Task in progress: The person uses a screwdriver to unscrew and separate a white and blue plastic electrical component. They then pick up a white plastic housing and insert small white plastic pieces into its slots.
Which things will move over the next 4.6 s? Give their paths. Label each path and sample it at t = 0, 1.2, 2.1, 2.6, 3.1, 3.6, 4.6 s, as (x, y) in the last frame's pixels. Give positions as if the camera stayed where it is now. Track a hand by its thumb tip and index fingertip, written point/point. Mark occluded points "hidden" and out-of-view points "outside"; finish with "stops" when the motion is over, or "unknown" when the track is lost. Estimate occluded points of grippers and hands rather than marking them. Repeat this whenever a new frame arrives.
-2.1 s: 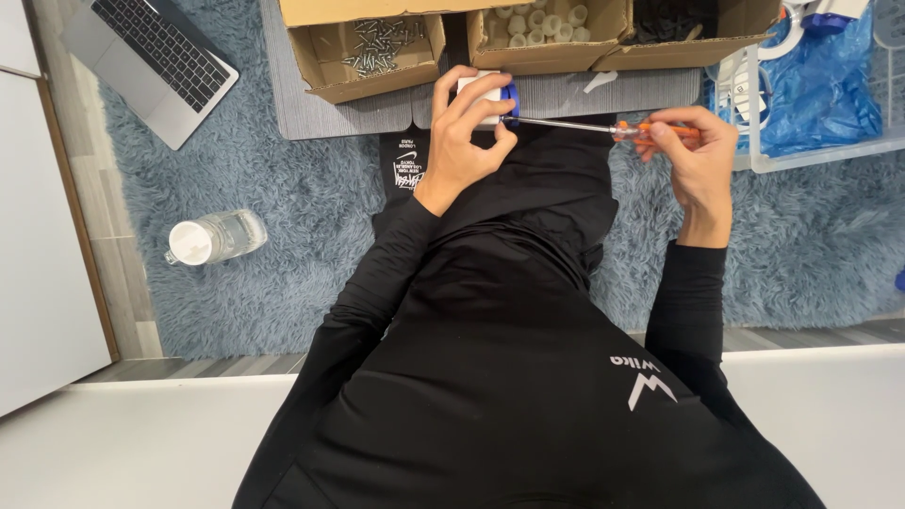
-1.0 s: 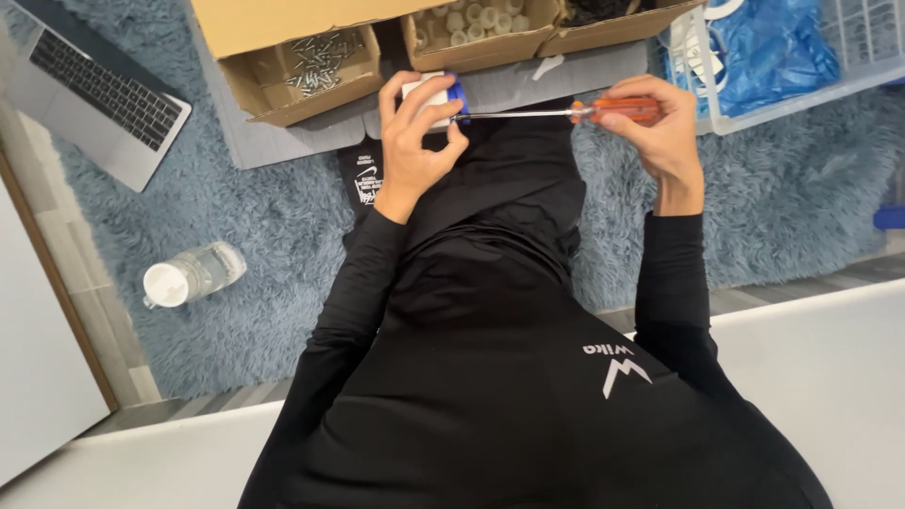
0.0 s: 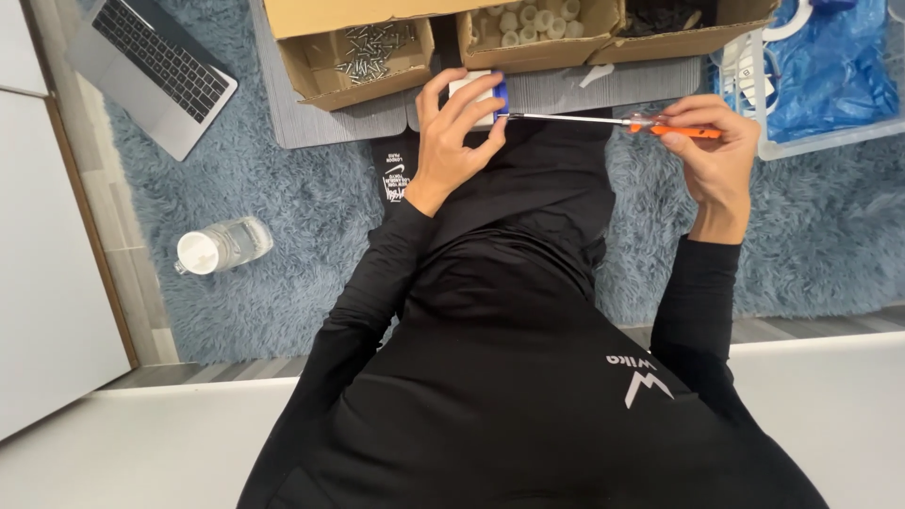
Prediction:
orange-handled screwdriver: (622, 123) (509, 184) (522, 161) (522, 161) (522, 161) (522, 161) (519, 170)
blue and black lidded socket: (502, 96) (488, 103) (504, 113) (499, 154) (496, 170) (455, 153) (416, 168)
left hand: (502, 113)/(502, 107) (477, 134)/(465, 100) (456, 124)/(462, 101) (473, 160)/(487, 122) (474, 173)/(494, 148) (441, 171)/(446, 128) (460, 205)/(447, 136)
right hand: (660, 133)/(670, 120) (533, 184)/(538, 169) (501, 138)/(520, 103) (488, 187)/(499, 127) (513, 154)/(510, 154) (740, 38)/(742, 32) (490, 176)/(492, 173)

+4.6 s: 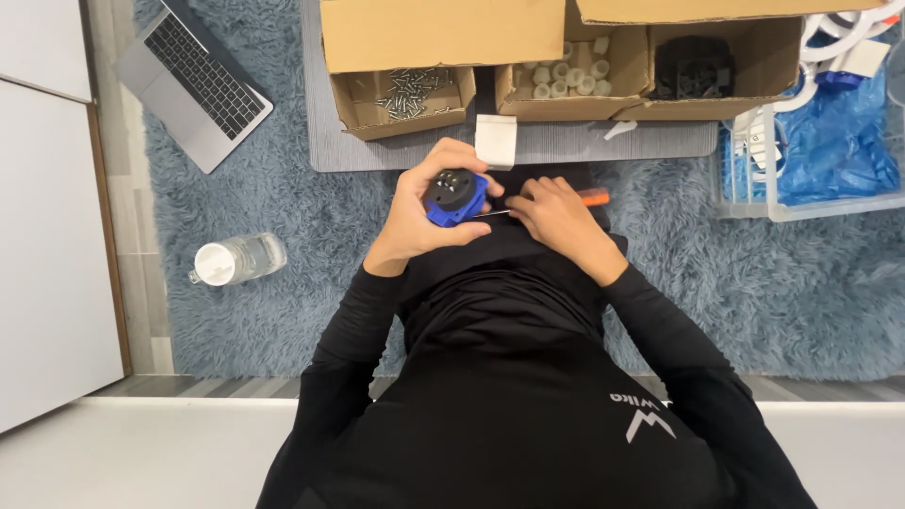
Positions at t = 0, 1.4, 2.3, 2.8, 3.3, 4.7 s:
orange-handled screwdriver: (544, 206) (560, 184) (556, 188) (557, 186) (540, 192) (534, 198)
blue and black lidded socket: (455, 197) (466, 168) stops
left hand: (494, 235)/(488, 170) (500, 173)/(482, 138) (486, 165)/(477, 147) (490, 162)/(485, 145) (478, 162)/(484, 148) (487, 159)/(485, 147)
right hand: (513, 211)/(515, 208) (565, 179)/(540, 169) (554, 187)/(533, 172) (549, 177)/(530, 171) (532, 187)/(514, 172) (530, 199)/(511, 184)

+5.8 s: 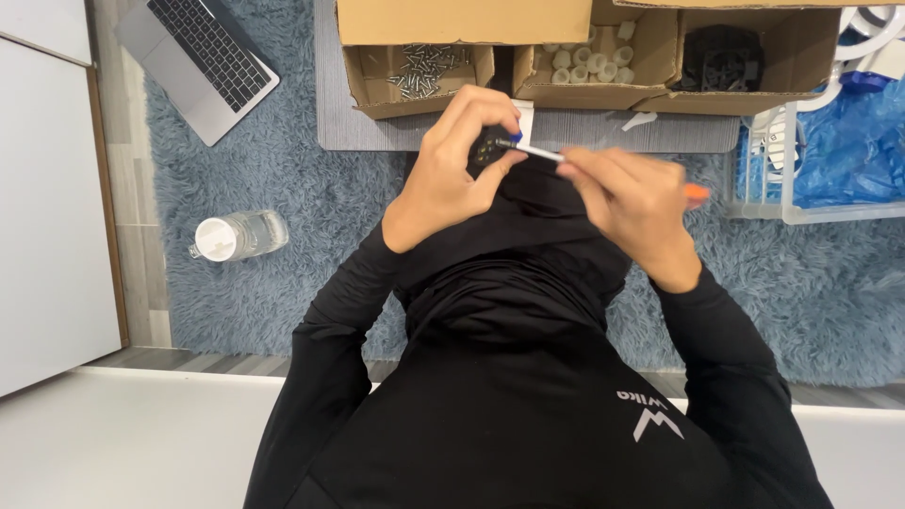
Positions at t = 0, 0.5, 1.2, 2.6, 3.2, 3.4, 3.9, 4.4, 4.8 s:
orange-handled screwdriver: (594, 165) (588, 171) (590, 169) (571, 179) (506, 232) stops
blue and black lidded socket: (491, 147) (487, 142) (495, 136) (463, 120) (481, 150) (512, 178) (516, 192) (524, 182) (521, 180)
left hand: (524, 149)/(512, 134) (514, 135)/(506, 122) (521, 148)/(514, 121) (496, 120)/(476, 95) (486, 140)/(496, 125) (507, 150)/(539, 156) (494, 157)/(516, 163) (501, 151)/(533, 164) (504, 143)/(535, 159)
right hand: (561, 163)/(565, 154) (568, 165)/(566, 164) (559, 158)/(569, 152) (553, 174)/(556, 161) (522, 193)/(525, 168) (495, 209)/(530, 148) (503, 226)/(527, 161) (582, 162)/(566, 153) (553, 168)/(564, 156)

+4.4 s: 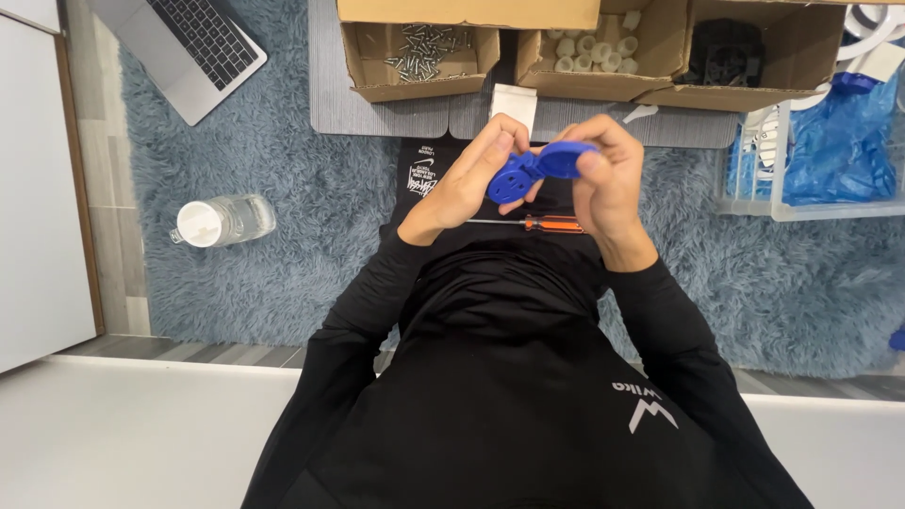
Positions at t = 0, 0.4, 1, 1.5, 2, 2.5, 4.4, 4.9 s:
blue and black lidded socket: (526, 173) (523, 170) (539, 164) (533, 153) (541, 144) (546, 137) hidden hidden
left hand: (505, 139)/(537, 154) (509, 131)/(539, 148) (533, 162)/(540, 125) (552, 182)/(530, 103) (542, 168)/(538, 110) (548, 173)/(540, 98) unknown
right hand: (585, 153)/(568, 144) (557, 158)/(567, 146) (512, 187)/(565, 133) (572, 165)/(578, 120) (568, 156)/(578, 137) (565, 159)/(576, 121) (623, 140)/(650, 119) (635, 141)/(648, 125)

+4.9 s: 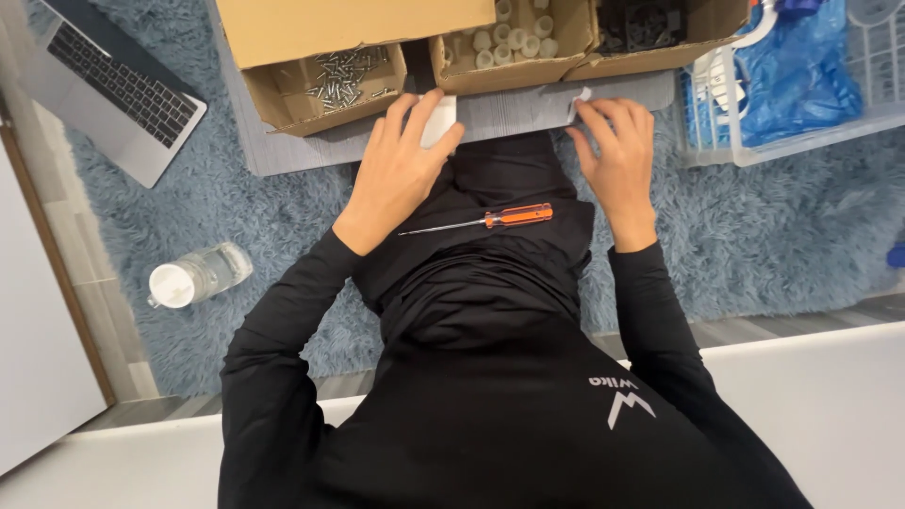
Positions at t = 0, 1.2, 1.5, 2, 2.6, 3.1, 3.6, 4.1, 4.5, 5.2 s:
white plastic housing box: (436, 119) (425, 188) (423, 191) (423, 190) (414, 196) (418, 195) (412, 199) stops
small flat white plastic piece: (580, 100) (513, 156) (507, 163) (482, 173) (470, 178) (470, 182) (461, 186) stops
left hand: (422, 140)/(452, 127) (466, 219)/(409, 152) (462, 218)/(419, 152) (443, 231)/(433, 130) (438, 243)/(436, 142) (439, 239)/(443, 140) (432, 240)/(442, 144) (434, 240)/(434, 137) (434, 241)/(435, 136) (439, 247)/(438, 138)
right hand: (571, 121)/(578, 104) (502, 164)/(519, 134) (504, 164)/(494, 147) (489, 180)/(485, 167) (476, 179)/(472, 176) (477, 177)/(469, 177) (470, 179)/(460, 179) stops

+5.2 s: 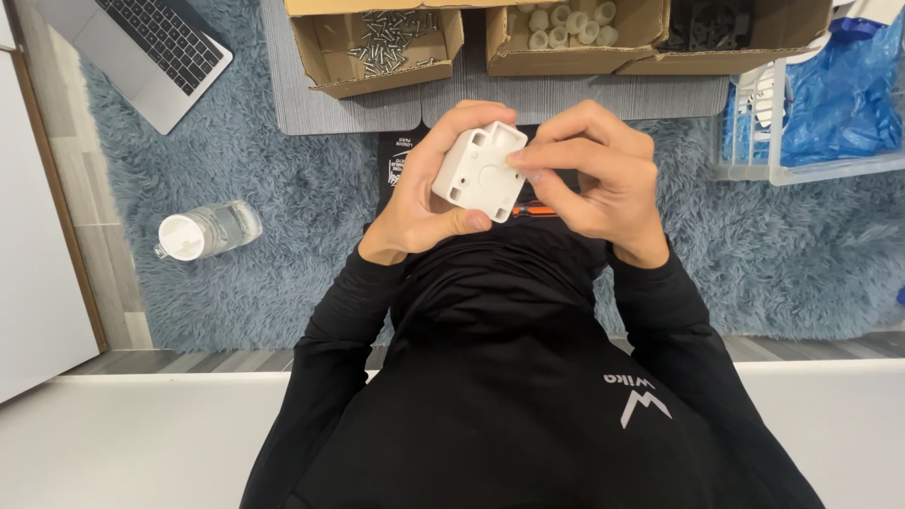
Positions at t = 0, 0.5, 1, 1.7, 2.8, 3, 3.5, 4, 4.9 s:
white plastic housing box: (481, 171) (480, 168) (476, 162) (487, 166) (489, 172) (492, 178) (499, 179) (497, 173) (480, 187)
small flat white plastic piece: (515, 167) (516, 168) (510, 170) (524, 161) (536, 161) (540, 161) (545, 152) (557, 144) (546, 168)
left hand: (493, 224)/(505, 110) (492, 223)/(499, 104) (483, 211)/(495, 105) (503, 221)/(508, 110) (538, 216)/(488, 109) (537, 229)/(484, 128) (543, 221)/(485, 130) (537, 198)/(482, 127) (533, 211)/(471, 140)
right hand: (526, 158)/(517, 162) (526, 160)/(518, 166) (524, 158)/(513, 161) (537, 154)/(529, 154) (546, 160)/(548, 153) (545, 160)/(548, 151) (545, 163)/(547, 144) (546, 156)/(566, 129) (544, 166)/(562, 156)

